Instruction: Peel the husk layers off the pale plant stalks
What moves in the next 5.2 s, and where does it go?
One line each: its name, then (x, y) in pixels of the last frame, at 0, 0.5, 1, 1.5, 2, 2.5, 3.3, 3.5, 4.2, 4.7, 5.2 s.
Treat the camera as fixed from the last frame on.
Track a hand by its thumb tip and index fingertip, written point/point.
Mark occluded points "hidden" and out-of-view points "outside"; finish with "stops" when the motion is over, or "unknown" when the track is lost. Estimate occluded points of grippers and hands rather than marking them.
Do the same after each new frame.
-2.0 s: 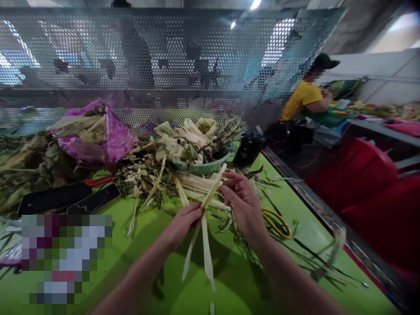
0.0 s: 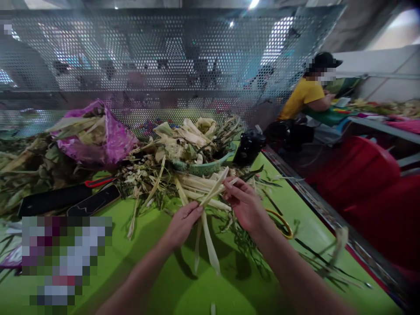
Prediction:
pale stalk with splayed husk strips: (202, 206) (202, 205) (192, 205) (191, 202) (192, 201) (188, 204) (186, 203) (192, 201) (201, 209) (203, 210) (196, 204)
right hand: (226, 184)/(225, 184) (207, 202)/(205, 202) (197, 221)/(188, 210) (206, 200)/(206, 198) (205, 200)/(204, 198) (197, 222)/(189, 227) (197, 210)/(195, 208) (207, 201)/(204, 201) (206, 201)/(204, 201) (209, 195)/(209, 194) (208, 200)/(201, 194)

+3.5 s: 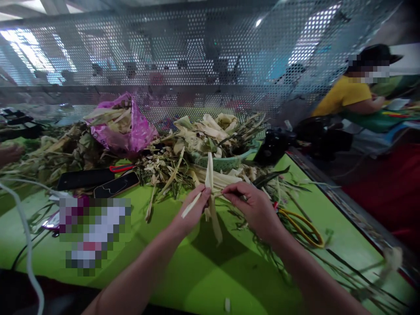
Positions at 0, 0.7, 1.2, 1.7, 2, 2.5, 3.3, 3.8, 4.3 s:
pale stalk with splayed husk strips: (211, 192) (221, 201) (223, 202) (216, 194) (217, 199) (208, 191) stops
left hand: (213, 188)/(211, 198) (225, 205)/(225, 208) (226, 203)/(222, 213) (217, 192)/(217, 198) (222, 200)/(219, 204) (211, 188)/(210, 192) (214, 191)/(212, 194) (212, 189)/(209, 195) (217, 192)/(219, 193)
right hand: (227, 194)/(224, 194) (227, 193)/(225, 193) (230, 187)/(229, 187) (230, 191)/(221, 186) (227, 191)/(225, 191) (215, 210)/(210, 208) (226, 199)/(224, 197) (222, 201)/(216, 199) (220, 201)/(217, 199)

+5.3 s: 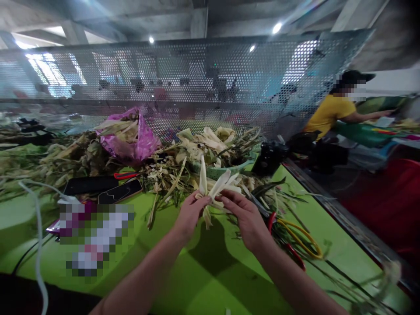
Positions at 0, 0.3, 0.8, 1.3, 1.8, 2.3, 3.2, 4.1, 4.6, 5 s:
pale stalk with splayed husk strips: (209, 198) (210, 200) (215, 204) (219, 207) (217, 206) (216, 208) (214, 213) (213, 207) (204, 196) (207, 196)
left hand: (213, 197)/(212, 199) (214, 201)/(214, 203) (224, 207)/(225, 208) (223, 207)/(222, 217) (225, 208)/(222, 212) (218, 212)/(219, 217) (222, 218)/(215, 222) (222, 213)/(218, 218) (202, 188)/(204, 193) (210, 193)/(210, 190)
right hand: (223, 198)/(219, 193) (221, 203)/(221, 200) (220, 205)/(221, 204) (230, 194)/(225, 190) (226, 204)/(224, 203) (226, 210)/(232, 217) (218, 211)/(222, 212) (220, 206)/(214, 203) (206, 216)/(206, 214) (207, 214)/(209, 220)

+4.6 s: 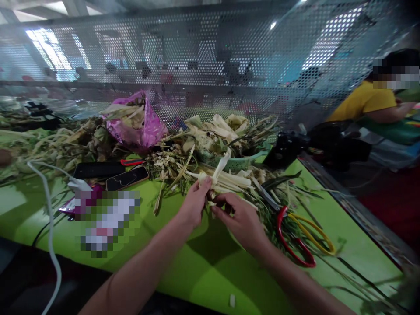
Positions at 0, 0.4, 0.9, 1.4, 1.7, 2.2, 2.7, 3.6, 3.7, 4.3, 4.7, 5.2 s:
pale stalk with splayed husk strips: (213, 186) (216, 187) (208, 182) (216, 187) (222, 193) (227, 200) (232, 211) (239, 218) (238, 209) (233, 198) (219, 187) (223, 191)
left hand: (211, 178)/(212, 183) (220, 183)/(220, 181) (212, 177)/(210, 184) (215, 178)/(210, 189) (224, 186)/(220, 195) (232, 206)/(232, 205) (246, 223)/(238, 227) (253, 229)/(248, 237) (239, 203)/(242, 217) (233, 195)/(235, 205) (216, 183)/(225, 189) (220, 187)/(223, 192)
right hand: (215, 206)/(215, 204) (215, 204)/(217, 210) (216, 207)/(219, 209) (236, 189)/(239, 197) (233, 189)/(229, 188) (237, 189)/(243, 174) (228, 195)/(230, 198) (237, 188)/(238, 191) (244, 184)/(244, 178) (236, 191)/(237, 193) (238, 185)/(236, 190) (223, 201)/(225, 203)

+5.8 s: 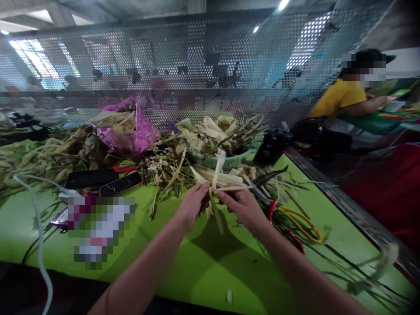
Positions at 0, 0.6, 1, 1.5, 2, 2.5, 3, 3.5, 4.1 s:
pale stalk with splayed husk strips: (213, 191) (218, 190) (221, 195) (224, 199) (224, 203) (228, 205) (226, 201) (219, 187) (216, 188)
left hand: (211, 184)/(213, 191) (216, 190)/(215, 193) (221, 197)/(226, 196) (226, 201)/(230, 205) (230, 209)/(231, 217) (235, 211)/(230, 218) (233, 204)/(229, 204) (219, 188)/(218, 186) (214, 186)/(215, 191)
right hand: (218, 194)/(219, 200) (226, 187)/(229, 198) (229, 186)/(227, 189) (231, 184)/(234, 176) (221, 194)/(225, 196) (222, 191)/(226, 194) (223, 191)/(226, 193) (231, 187)/(227, 180) (222, 189)/(224, 190)

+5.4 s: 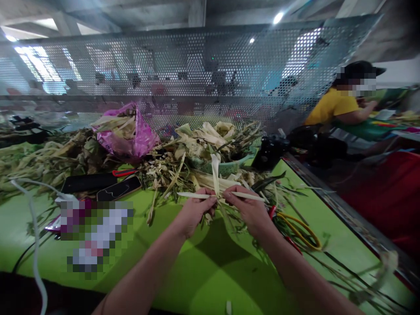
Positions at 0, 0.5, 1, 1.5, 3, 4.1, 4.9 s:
pale stalk with splayed husk strips: (217, 196) (222, 200) (212, 193) (211, 195) (216, 197) (210, 198) (209, 194)
left hand: (219, 197)/(215, 199) (225, 201)/(221, 204) (214, 194)/(213, 194) (212, 191)/(209, 195) (217, 198)/(212, 197) (214, 195)/(211, 198) (212, 192)/(208, 193)
right hand: (224, 191)/(225, 199) (224, 194)/(228, 195) (220, 195)/(221, 195) (218, 197)/(219, 195) (223, 193)/(224, 197) (217, 205)/(214, 204) (221, 203)/(212, 197)

